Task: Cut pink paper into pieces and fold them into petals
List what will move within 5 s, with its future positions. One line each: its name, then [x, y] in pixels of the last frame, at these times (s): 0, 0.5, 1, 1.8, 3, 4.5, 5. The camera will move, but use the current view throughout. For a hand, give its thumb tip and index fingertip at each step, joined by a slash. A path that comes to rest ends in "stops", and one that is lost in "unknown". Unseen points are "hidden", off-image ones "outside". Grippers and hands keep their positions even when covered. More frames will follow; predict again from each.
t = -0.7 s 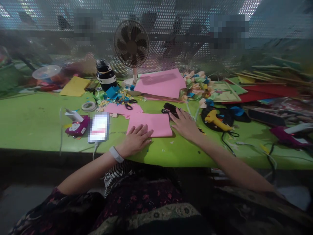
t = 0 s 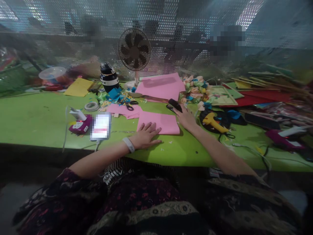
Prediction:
folded pink paper sheet: [158, 123] [161, 120] [159, 119] [159, 119] [160, 119] [159, 118] [157, 117]
yellow utility knife: [207, 125] [213, 123] [195, 119] [195, 119] [195, 119] [196, 119] [199, 116]
left hand: [161, 142]/[161, 128] [166, 140]/[163, 125] [166, 139]/[162, 123] [165, 139]/[161, 124] [152, 145]/[152, 125] [164, 137]/[164, 121] [161, 134]/[161, 122]
right hand: [177, 114]/[173, 109] [179, 109]/[176, 108] [161, 129]/[159, 119] [158, 132]/[158, 122] [154, 136]/[157, 121] [186, 117]/[184, 111] [193, 116]/[189, 113]

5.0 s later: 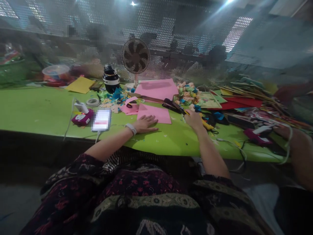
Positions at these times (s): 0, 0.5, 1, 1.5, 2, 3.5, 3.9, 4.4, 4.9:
yellow utility knife: [191, 116] [185, 122] [189, 126] [185, 125] [180, 124] [175, 125] [174, 125] [174, 124] [178, 125]
left hand: [157, 129]/[158, 120] [157, 129]/[158, 120] [157, 129]/[158, 119] [157, 129]/[157, 120] [157, 129]/[158, 120] [160, 132]/[161, 120] [160, 132]/[160, 120] [164, 130]/[163, 118] [151, 128]/[153, 118]
right hand: [185, 115]/[182, 113] [180, 117]/[186, 123] [180, 122]/[191, 127] [176, 124]/[186, 127] [176, 128]/[176, 124] [172, 127]/[173, 126] [170, 127]/[171, 126] [170, 126]/[170, 124] [176, 128]/[176, 127]

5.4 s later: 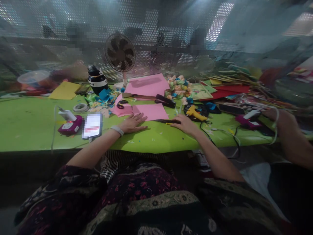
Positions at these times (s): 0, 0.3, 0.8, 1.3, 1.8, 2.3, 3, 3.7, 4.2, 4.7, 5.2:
yellow utility knife: [171, 121] [166, 121] [164, 122] [164, 122] [160, 123] [155, 123] [176, 114] [184, 120] stops
left hand: [146, 128]/[147, 117] [146, 128]/[147, 117] [146, 128]/[147, 117] [137, 119]/[139, 118] [137, 119]/[139, 118] [136, 119]/[139, 118] [137, 118]/[140, 118] [137, 120]/[134, 115] [139, 121]/[139, 113] stops
right hand: [169, 124]/[168, 122] [164, 124]/[163, 122] [161, 125]/[160, 122] [161, 125]/[159, 122] [158, 126]/[157, 123] [154, 126]/[154, 124] [173, 117]/[174, 115] [134, 107]/[134, 109] unknown

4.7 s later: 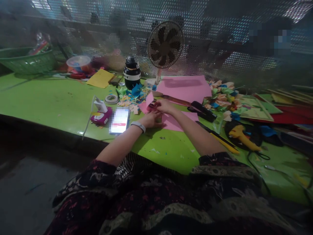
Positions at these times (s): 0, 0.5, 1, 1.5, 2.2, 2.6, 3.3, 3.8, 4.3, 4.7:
left hand: [165, 125]/[165, 113] [165, 123]/[164, 115] [161, 122]/[167, 114] [167, 127]/[169, 116] [165, 114]/[159, 119] [163, 116]/[159, 118] [177, 143]/[179, 125] [179, 146]/[178, 128] [179, 153]/[177, 130] [178, 153]/[177, 131]

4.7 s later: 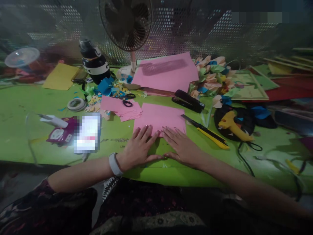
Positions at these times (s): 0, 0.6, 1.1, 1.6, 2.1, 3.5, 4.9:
left hand: [161, 158]/[159, 131] [163, 158]/[159, 133] [162, 155]/[159, 132] [159, 157]/[158, 133] [160, 160]/[157, 134] [159, 159]/[157, 135] [146, 152]/[145, 134]
right hand: [163, 156]/[159, 131] [164, 155]/[160, 134] [165, 153]/[160, 134] [162, 157]/[158, 135] [163, 156]/[160, 133] [163, 154]/[161, 133] [176, 144]/[171, 129]

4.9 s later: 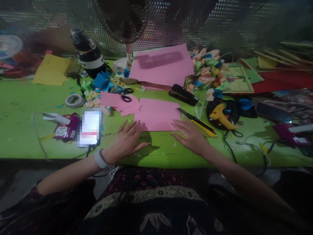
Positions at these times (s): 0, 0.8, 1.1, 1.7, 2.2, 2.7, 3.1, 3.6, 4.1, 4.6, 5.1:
left hand: [147, 144]/[146, 127] [143, 138]/[146, 132] [140, 133]/[146, 134] [141, 130]/[138, 129] [156, 145]/[155, 123] [140, 132]/[138, 138] [141, 133]/[136, 140] [140, 135]/[134, 139] [138, 138]/[151, 129] [141, 144]/[156, 137] [142, 145]/[154, 139]
right hand: [173, 135]/[168, 122] [172, 136]/[172, 135] [176, 133]/[172, 132] [172, 129]/[175, 134] [171, 129]/[176, 134] [173, 128]/[176, 135] [175, 128]/[177, 134] [173, 128]/[178, 133] [173, 128]/[177, 132] [172, 128]/[179, 133] [173, 128]/[176, 132]

